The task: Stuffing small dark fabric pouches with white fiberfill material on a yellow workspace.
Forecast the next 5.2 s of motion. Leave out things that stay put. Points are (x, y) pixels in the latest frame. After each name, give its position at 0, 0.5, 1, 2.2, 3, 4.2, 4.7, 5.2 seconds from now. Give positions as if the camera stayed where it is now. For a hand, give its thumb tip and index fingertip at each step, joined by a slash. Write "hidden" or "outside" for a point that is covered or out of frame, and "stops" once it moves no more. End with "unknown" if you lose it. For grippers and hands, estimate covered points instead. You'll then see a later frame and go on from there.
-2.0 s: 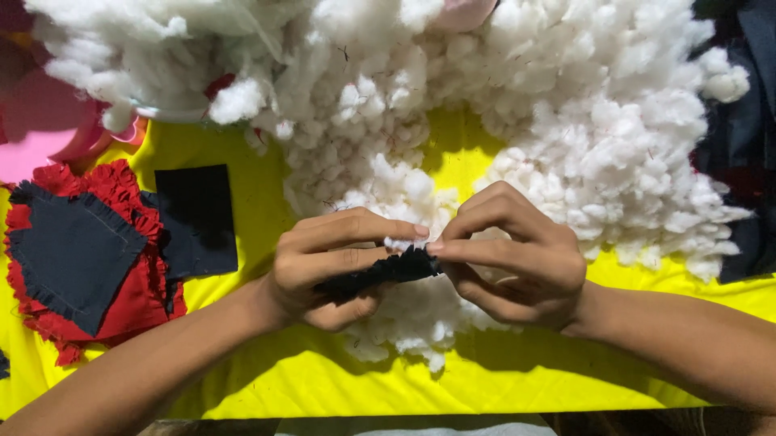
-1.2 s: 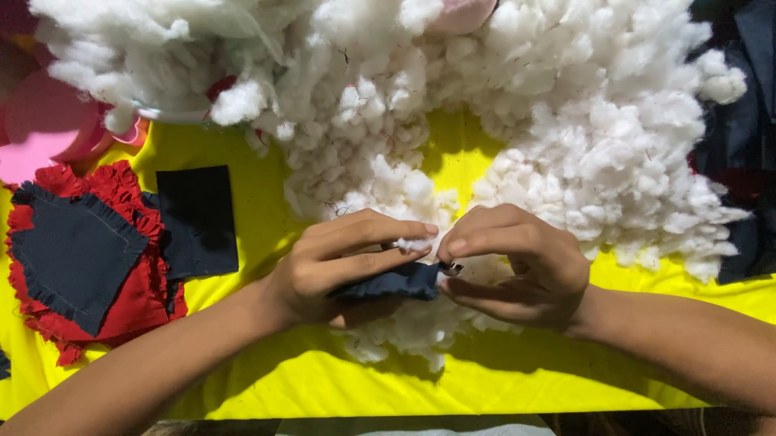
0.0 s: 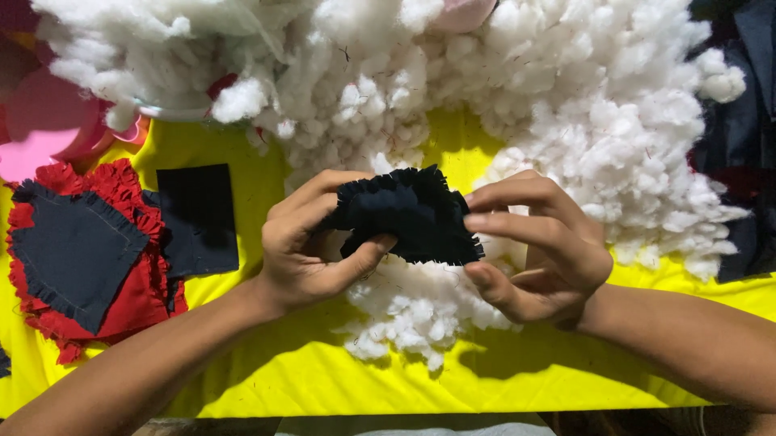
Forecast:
dark fringed fabric pouch: (403, 216) (412, 251) (411, 249) (402, 256) (402, 258) (412, 274) (407, 296) (390, 257)
small white fiberfill tuft: hidden (399, 222) (397, 221) (393, 227) (394, 231) (411, 222) (440, 241) (469, 257)
left hand: (390, 233)/(378, 202) (407, 268)/(408, 232) (405, 266)/(406, 233) (388, 266)/(400, 236) (396, 265)/(399, 238) (390, 310)/(411, 269) (383, 291)/(433, 263) (380, 271)/(407, 238)
right hand: (470, 262)/(476, 225) (436, 269)/(449, 256) (450, 266)/(470, 263) (431, 285)/(447, 269) (421, 267)/(435, 270) (497, 228)/(488, 198) (455, 247)/(450, 238) (475, 258)/(490, 251)

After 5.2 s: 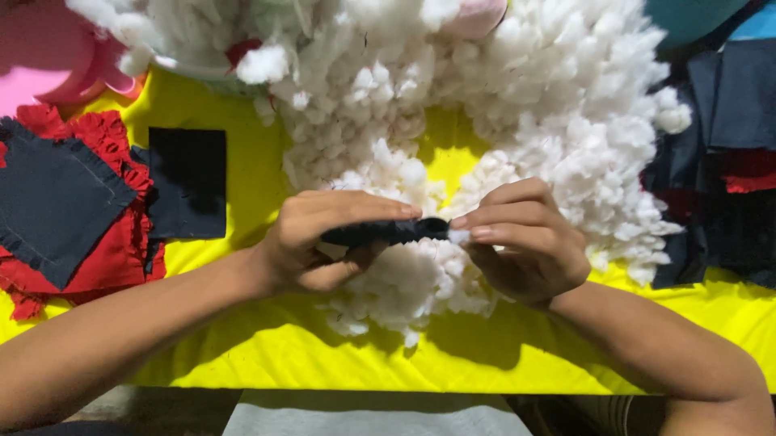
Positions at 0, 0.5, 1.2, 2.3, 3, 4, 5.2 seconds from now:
dark fringed fabric pouch: (386, 231) (384, 241) (390, 233) (374, 225) (390, 252) (403, 223) (398, 223)
left hand: (375, 244)/(404, 215) (384, 252)/(413, 223) (389, 238)/(415, 207) (396, 233)/(401, 210) (402, 254)/(422, 227) (395, 225)/(397, 214) (392, 220)/(394, 213)
right hand: (464, 238)/(478, 232) (460, 235)/(465, 230) (439, 235)/(421, 233) (425, 227)/(423, 225) (413, 255)/(403, 248) (423, 231)/(420, 241) (407, 253)/(415, 252)

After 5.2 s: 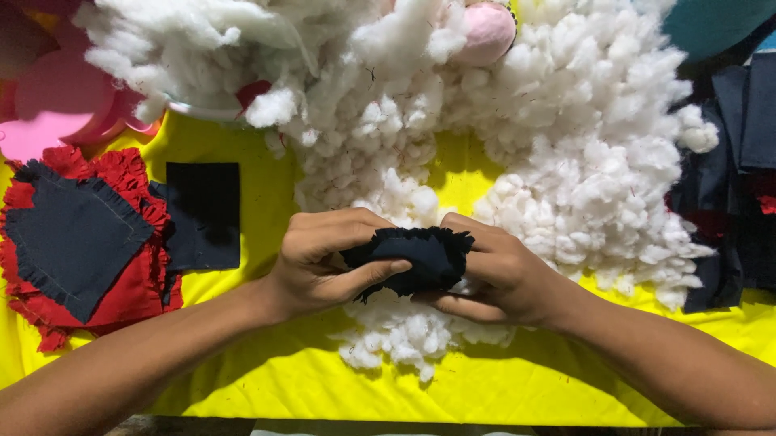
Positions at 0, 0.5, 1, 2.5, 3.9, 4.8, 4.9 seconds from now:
dark fringed fabric pouch: (410, 258) (407, 252) (411, 264) (408, 259) (339, 187) (384, 241) (397, 260)
small white fiberfill tuft: hidden hidden hidden hidden hidden (441, 217) (420, 217)
left hand: (404, 256)/(405, 249) (398, 249)/(395, 243) (397, 260)/(403, 262) (415, 271)/(410, 246) (333, 195)/(309, 173) (378, 245)/(382, 218) (393, 267)/(408, 246)
right hand: (419, 287)/(428, 286) (430, 285)/(424, 277) (428, 289)/(422, 281) (430, 277)/(441, 279) (393, 362)/(367, 351) (448, 232)/(458, 204) (447, 248)/(435, 214)

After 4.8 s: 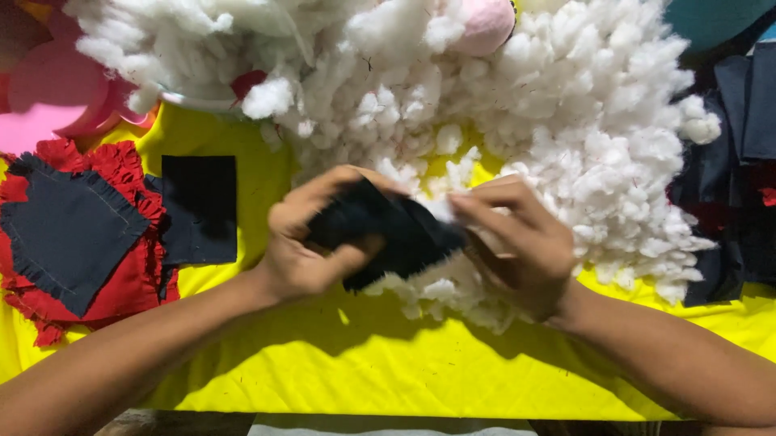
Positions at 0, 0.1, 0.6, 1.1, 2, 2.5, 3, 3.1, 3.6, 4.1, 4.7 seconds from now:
dark fringed fabric pouch: (383, 233) (397, 251) (394, 257) (399, 255) (402, 221) (404, 224) (403, 228) (404, 230) (407, 234) (405, 235) (405, 242)
small white fiberfill tuft: (441, 208) (420, 209) (459, 213) (466, 207) (478, 196) (472, 198) (470, 211) (471, 213) (467, 221) (481, 231) (477, 242)
left hand: (378, 236)/(382, 209) (393, 258)/(408, 237) (384, 254)/(393, 244) (402, 259)/(387, 257) (417, 259)/(407, 215) (420, 261)/(411, 217) (421, 266)/(414, 227) stops
right hand: (448, 224)/(459, 195) (447, 240)/(435, 205) (461, 225)/(471, 212) (444, 250)/(444, 232) (487, 207)/(492, 191) (487, 208)/(485, 193) (487, 208)/(479, 200) (486, 209)/(479, 204) (441, 233)/(466, 187) (448, 233)/(449, 231) (426, 254)/(438, 234)

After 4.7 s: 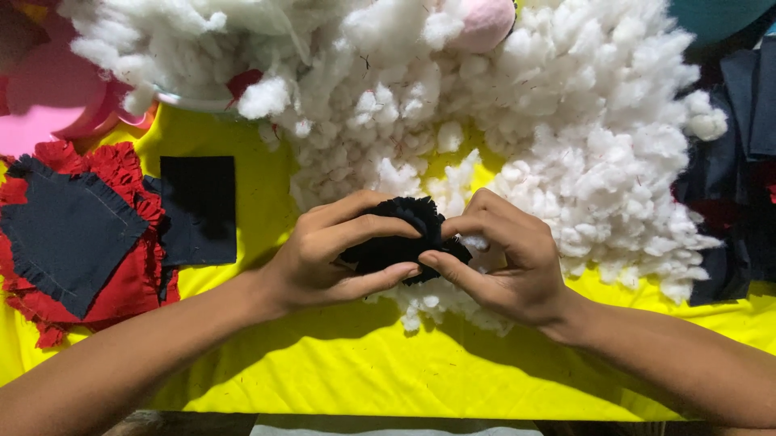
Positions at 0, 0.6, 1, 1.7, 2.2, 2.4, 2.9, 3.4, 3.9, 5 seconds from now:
dark fringed fabric pouch: (403, 242) (398, 251) (400, 249) (397, 249) (394, 250) (394, 251) (394, 255) (403, 255) (403, 253) (392, 223)
small white fiberfill tuft: (475, 242) (475, 259) (465, 248) (446, 230) (442, 237) (440, 242) hidden hidden hidden hidden
left hand: (418, 269)/(414, 231) (414, 287)/(423, 250) (414, 281)/(421, 224) (414, 284)/(423, 223) (415, 285)/(420, 222) (415, 283)/(420, 224) (415, 284)/(423, 228) (411, 287)/(422, 231) (414, 286)/(422, 227) (408, 263)/(405, 225)
right hand: (424, 255)/(436, 235) (443, 254)/(430, 246) (480, 252)/(444, 225) (440, 242)/(452, 217) (428, 249)/(453, 227) (424, 252)/(438, 237) (431, 255)/(435, 239) (421, 289)/(422, 262) (425, 280)/(432, 255) (483, 222)/(477, 209)

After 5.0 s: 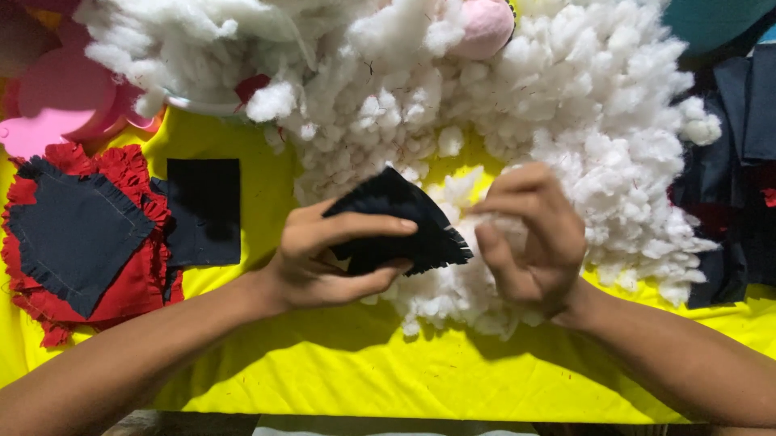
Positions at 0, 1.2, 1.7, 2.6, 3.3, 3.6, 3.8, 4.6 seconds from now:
dark fringed fabric pouch: (394, 224) (377, 183) (373, 182) (391, 234) (390, 251) (391, 244) (391, 243) (414, 277)
small white fiberfill tuft: hidden (431, 242) (407, 260) (481, 258) (448, 259) (437, 271) (440, 267) hidden
left hand: (410, 264)/(407, 226) (392, 241)/(365, 164) (410, 254)/(357, 166) (413, 268)/(411, 246) (413, 278)/(411, 258) (427, 283)/(405, 262) (417, 277)/(412, 265) (426, 316)/(410, 314)
right hand: (483, 224)/(477, 211) (436, 248)/(438, 235) (430, 261)/(427, 259) (476, 250)/(481, 249) (445, 270)/(452, 254) (438, 282)/(435, 264) (444, 275)/(436, 258) (461, 347)/(446, 344)

